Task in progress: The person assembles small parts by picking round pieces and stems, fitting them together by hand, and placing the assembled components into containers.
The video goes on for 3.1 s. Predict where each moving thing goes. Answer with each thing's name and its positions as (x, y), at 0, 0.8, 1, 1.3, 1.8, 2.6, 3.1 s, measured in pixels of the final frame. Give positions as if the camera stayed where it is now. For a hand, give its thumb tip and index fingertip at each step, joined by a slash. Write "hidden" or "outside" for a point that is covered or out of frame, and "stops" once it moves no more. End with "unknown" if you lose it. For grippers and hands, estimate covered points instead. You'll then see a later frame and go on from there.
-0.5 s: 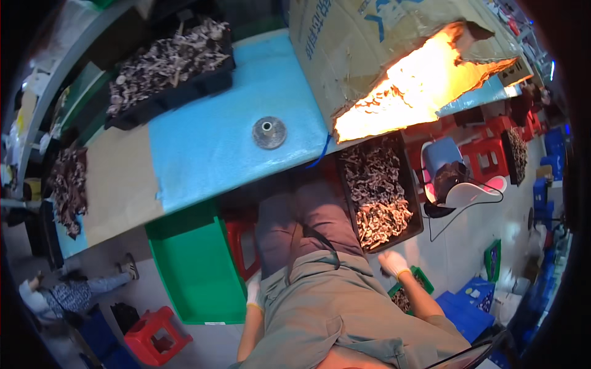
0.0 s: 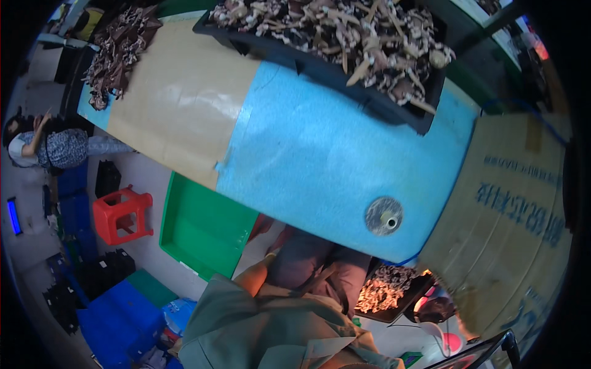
left hand: (285, 242)/(290, 239) (268, 225)/(276, 224) (268, 229)/(269, 215) (282, 240)/(289, 224) (332, 158)/(337, 144) (377, 196)/(386, 187) (380, 199)/(389, 188)
right hand: (358, 302)/(350, 303) (355, 313)/(348, 314) (392, 290)/(392, 287) (416, 267)/(418, 263) (492, 215)/(489, 204) (399, 229)/(403, 222) (391, 223)/(393, 208)

